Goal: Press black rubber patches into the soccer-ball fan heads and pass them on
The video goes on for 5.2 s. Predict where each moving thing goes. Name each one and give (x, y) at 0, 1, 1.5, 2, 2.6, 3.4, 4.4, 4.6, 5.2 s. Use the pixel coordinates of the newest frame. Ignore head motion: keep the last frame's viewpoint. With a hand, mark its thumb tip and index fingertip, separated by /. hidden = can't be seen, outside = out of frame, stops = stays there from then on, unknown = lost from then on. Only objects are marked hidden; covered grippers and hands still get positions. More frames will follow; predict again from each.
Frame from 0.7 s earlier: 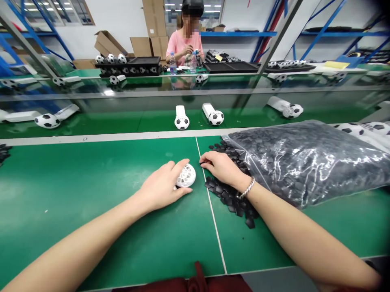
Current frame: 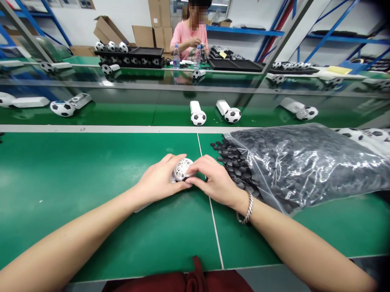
white soccer-ball handheld fan: (179, 171) (173, 171) (173, 170) (172, 167) (171, 168) (171, 167) (174, 166) (179, 164) (179, 163)
black rubber patch: (185, 178) (179, 180) (177, 179) (176, 176) (171, 177) (169, 176) hidden hidden hidden
left hand: (191, 184)/(187, 157) (171, 176)/(189, 159) (169, 173)/(189, 158) (170, 171)/(187, 155) (187, 186)/(192, 161) (186, 183)/(191, 163) (186, 188)/(189, 163) (179, 187)/(192, 165) (186, 187)/(192, 166)
right hand: (188, 179)/(189, 175) (209, 178)/(209, 179) (213, 175)/(212, 177) (209, 170)/(204, 170) (193, 178)/(190, 176) (190, 181)/(195, 174) (197, 172)/(192, 169) (195, 173)/(189, 174) (189, 180)/(187, 182)

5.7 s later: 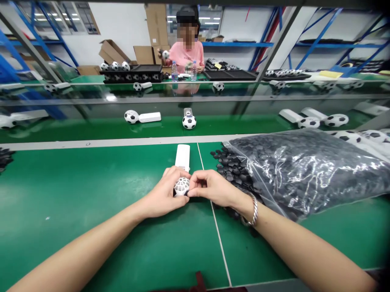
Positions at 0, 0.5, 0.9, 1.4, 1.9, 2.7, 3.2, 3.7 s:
white soccer-ball handheld fan: (182, 173) (181, 173) (180, 173) (180, 172) (180, 172) (185, 173) (187, 181) (185, 180)
right hand: (186, 195)/(192, 193) (187, 193)/(192, 190) (186, 192)/(191, 190) (185, 192)/(191, 190) (185, 191)/(191, 189) (211, 192)/(212, 192) (195, 190)/(188, 192) (187, 192)/(192, 189)

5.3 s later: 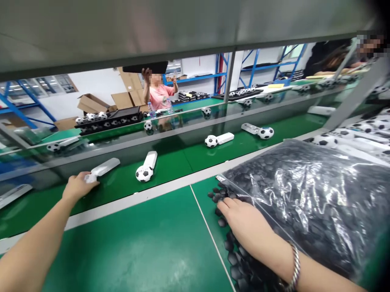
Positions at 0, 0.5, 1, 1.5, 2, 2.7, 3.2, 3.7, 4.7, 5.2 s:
white soccer-ball handheld fan: (101, 171) (118, 256) outside (153, 259) outside outside (189, 287) (178, 281) outside outside
black rubber patch: hidden hidden (209, 236) (211, 236) (204, 253) (195, 283) (196, 277) (184, 282) (178, 283) (177, 291)
left hand: (101, 177)/(95, 174) (111, 281)/(119, 232) outside/(175, 290) (152, 255)/(148, 249) outside/(170, 240) (198, 289)/(188, 239) (189, 286)/(186, 237) (170, 275)/(190, 237) outside/(193, 241) outside/(196, 248)
right hand: (230, 212)/(222, 214) (218, 221)/(213, 225) (211, 241)/(204, 231) (211, 242)/(209, 238) (207, 257)/(206, 254) (201, 285)/(198, 254) (218, 235)/(218, 230) (230, 250)/(231, 250) (206, 288)/(205, 274) (227, 211)/(228, 214)

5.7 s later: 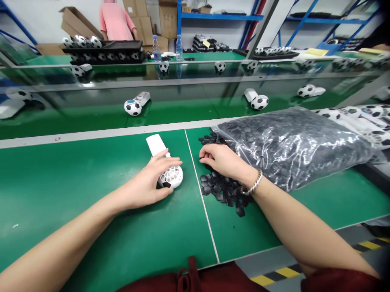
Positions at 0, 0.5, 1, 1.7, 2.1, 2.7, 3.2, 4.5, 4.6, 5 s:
white soccer-ball handheld fan: (167, 165) (166, 164) (166, 164) (168, 163) (170, 165) (173, 166) (175, 169) (149, 104) (152, 105) (178, 106)
left hand: (169, 187)/(183, 164) (179, 191)/(183, 170) (174, 184)/(181, 169) (173, 184)/(180, 169) (178, 188)/(180, 170) (172, 188)/(176, 166) (171, 187)/(177, 168) (158, 113)/(154, 105) (160, 117)/(151, 106) (77, 112)/(59, 100)
right hand: (201, 160)/(201, 161) (182, 181)/(180, 184) (177, 184)/(180, 181) (175, 176)/(181, 175) (203, 152)/(202, 153) (189, 162)/(183, 159) (178, 182)/(175, 183) (209, 158)/(205, 153) (209, 157)/(206, 156) (206, 155)/(203, 155)

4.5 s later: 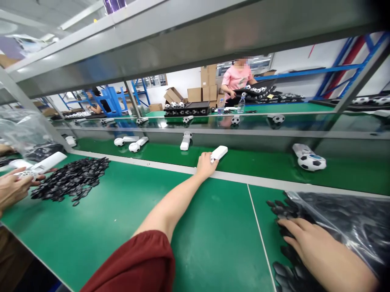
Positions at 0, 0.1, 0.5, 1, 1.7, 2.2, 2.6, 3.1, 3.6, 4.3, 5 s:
white soccer-ball handheld fan: (218, 154) (220, 155) outside stops
white soccer-ball handheld fan: (138, 144) (138, 144) (138, 144) (161, 144) (234, 225) (245, 234) (248, 231) (252, 236) (246, 234) (239, 226) (242, 224)
black rubber patch: hidden hidden hidden hidden (255, 235) (238, 240) (238, 235) (233, 235) (229, 236) (223, 228) (220, 225)
left hand: (221, 161)/(218, 153) (222, 164)/(215, 153) (165, 149)/(159, 141) (165, 149)/(163, 150) (225, 232)/(223, 205) (238, 245)/(234, 207) (239, 240)/(235, 210) (227, 233)/(234, 206) (220, 226)/(239, 210) (233, 248)/(243, 213) (240, 243)/(242, 216)
right hand: (284, 234)/(277, 224) (285, 234)/(278, 228) (280, 229)/(273, 226) (272, 218)/(262, 210) (259, 239)/(256, 238) (244, 244)/(245, 247) (241, 240)/(245, 225) (284, 229)/(283, 233) (275, 222)/(274, 220) (252, 244)/(250, 247) (239, 241)/(242, 225)

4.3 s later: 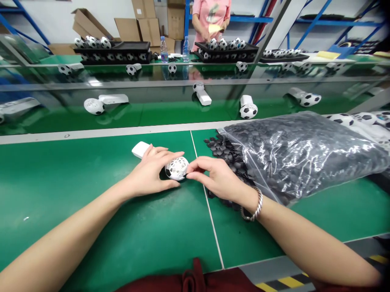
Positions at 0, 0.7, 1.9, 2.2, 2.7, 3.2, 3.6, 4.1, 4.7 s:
white soccer-ball handheld fan: (167, 163) (167, 161) (173, 160) (173, 159) (172, 159) (172, 159) (174, 162) (180, 165) (182, 165)
left hand: (177, 183)/(184, 155) (182, 178)/(184, 157) (181, 186)/(188, 164) (182, 181)/(188, 164) (180, 181)/(187, 167) (185, 183)/(183, 165) (170, 185)/(179, 163) (167, 182)/(180, 161) (179, 183)/(183, 164)
right hand: (189, 174)/(188, 177) (180, 177)/(183, 163) (187, 177)/(186, 178) (184, 178)/(187, 177) (181, 177)/(185, 176) (190, 184)/(189, 185) (198, 175)/(189, 177) (188, 174)/(181, 171) (180, 178)/(178, 180)

